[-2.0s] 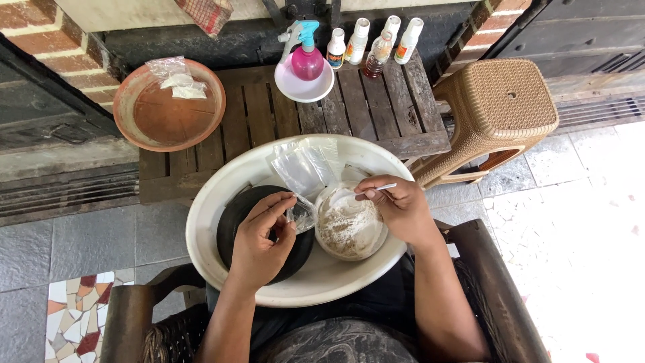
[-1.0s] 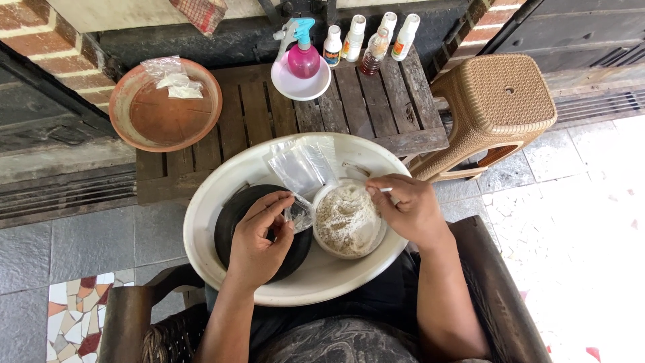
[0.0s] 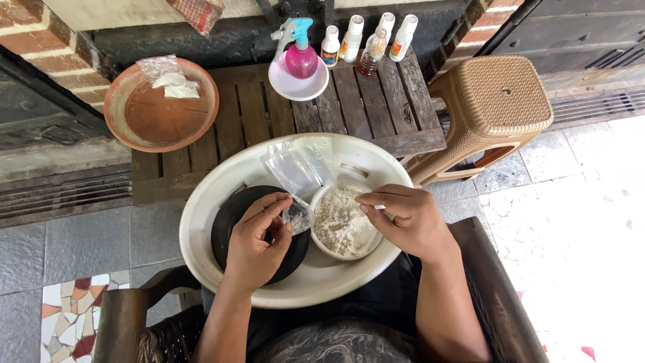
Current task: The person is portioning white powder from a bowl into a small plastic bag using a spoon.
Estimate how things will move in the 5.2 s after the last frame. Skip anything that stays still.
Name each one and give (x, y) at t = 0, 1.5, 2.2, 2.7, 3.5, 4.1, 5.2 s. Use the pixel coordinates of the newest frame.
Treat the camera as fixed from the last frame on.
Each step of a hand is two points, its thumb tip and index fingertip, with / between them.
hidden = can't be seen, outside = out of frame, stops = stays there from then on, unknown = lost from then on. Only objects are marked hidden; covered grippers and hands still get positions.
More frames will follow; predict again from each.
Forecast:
white plastic spoon: (361, 205) (372, 196) (372, 187) (370, 185) (369, 181) (368, 183) (378, 186)
right hand: (364, 198)/(386, 224) (375, 187)/(367, 185) (378, 175)/(373, 174) (378, 176)/(371, 172) (374, 171)/(369, 167) (371, 174)/(372, 183) (402, 166)/(391, 163)

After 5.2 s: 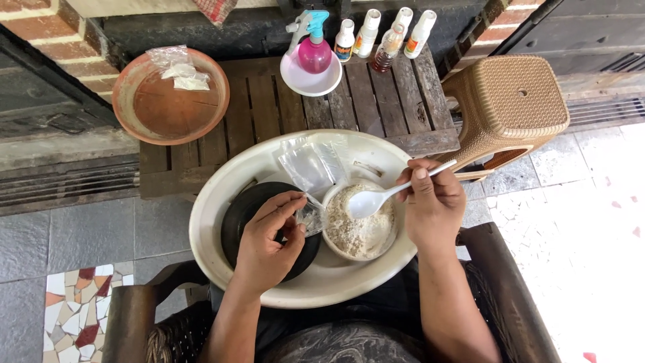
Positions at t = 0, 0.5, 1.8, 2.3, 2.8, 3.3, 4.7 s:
white plastic spoon: (396, 189) (336, 217) (381, 188) (380, 188) (381, 187) (381, 187) (352, 207)
right hand: (422, 169)/(411, 165) (335, 218)/(330, 211) (391, 176)/(385, 170) (387, 177)/(381, 173) (390, 175)/(385, 170) (390, 174)/(386, 169) (361, 197)/(356, 194)

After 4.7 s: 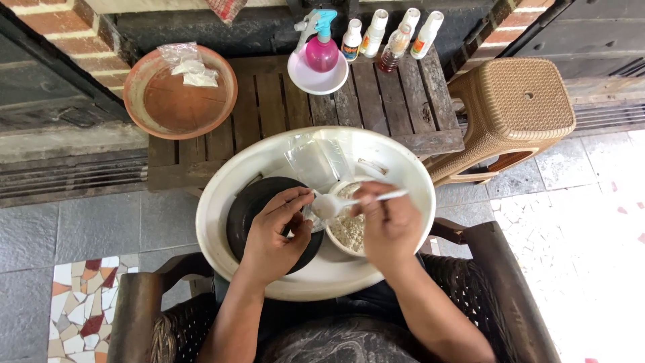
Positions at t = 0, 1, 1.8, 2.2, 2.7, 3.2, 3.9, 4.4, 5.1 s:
white plastic spoon: (356, 202) (383, 189) (378, 191) (391, 190) (388, 190) (385, 192) (386, 187) stops
right hand: (365, 193)/(360, 190) (383, 186)/(373, 183) (377, 186)/(371, 184) (394, 182)/(386, 180) (395, 174)/(387, 170) (389, 178)/(382, 176) (395, 175)/(388, 171) (399, 172)/(391, 167) (395, 170)/(391, 165)

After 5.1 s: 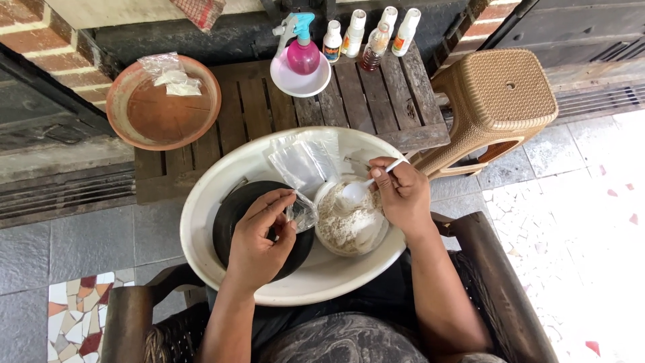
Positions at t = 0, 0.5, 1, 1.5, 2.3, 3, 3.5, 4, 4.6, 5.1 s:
white plastic spoon: (371, 182) (382, 177) (382, 182) (322, 210) (371, 185) (367, 194) (384, 197) (366, 202) (362, 194) (364, 198)
right hand: (378, 166)/(374, 162) (394, 160)/(387, 158) (406, 157)/(393, 156) (321, 209)/(318, 201) (372, 179)/(364, 180) (365, 194)/(360, 191) (386, 192)/(376, 193) (369, 195)/(359, 195) (362, 189)/(353, 188) (366, 191)/(355, 189)

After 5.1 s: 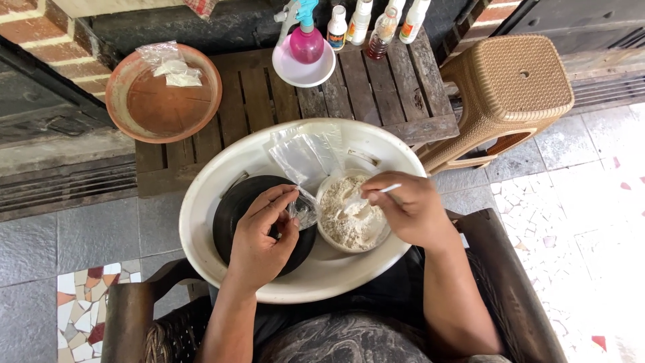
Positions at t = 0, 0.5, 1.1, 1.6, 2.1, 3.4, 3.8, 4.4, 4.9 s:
white plastic spoon: (369, 197) (370, 192) (379, 180) (382, 182) (381, 174) (382, 174) (391, 173) (396, 175) (336, 195)
left hand: (294, 220)/(299, 194) (293, 220)/(299, 193) (291, 218)/(296, 191) (291, 222)/(294, 193) (280, 214)/(282, 190) (286, 214)/(289, 189) (287, 215)/(290, 189) (289, 218)/(293, 191) (290, 221)/(293, 193)
right hand: (370, 188)/(359, 187) (372, 187)/(360, 183) (388, 171)/(381, 166) (390, 168)/(383, 161) (391, 161)/(387, 155) (390, 161)/(383, 154) (405, 154)/(396, 149) (420, 152)/(408, 146) (341, 187)/(336, 188)

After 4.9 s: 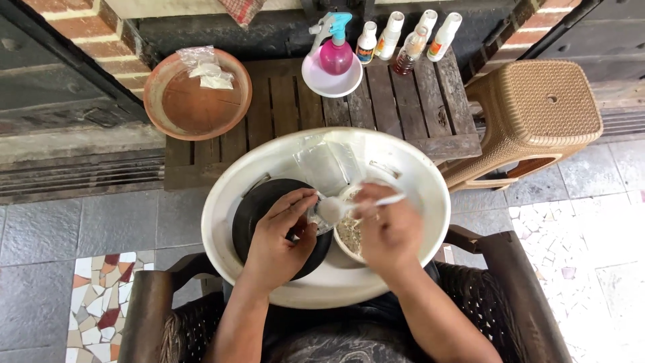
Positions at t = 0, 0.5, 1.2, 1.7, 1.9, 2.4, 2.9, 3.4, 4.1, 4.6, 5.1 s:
white plastic spoon: (360, 205) (402, 191) (397, 190) (408, 193) (407, 199) (386, 213) (401, 196) (402, 201) stops
right hand: (365, 197)/(360, 198) (406, 186)/(398, 182) (397, 189)/(389, 187) (406, 189)/(399, 187) (404, 196)/(395, 193) (385, 218)/(378, 213) (406, 194)/(397, 190) (409, 192)/(400, 193) (416, 187)/(407, 187) (413, 192)/(409, 186) (410, 191)/(408, 190)

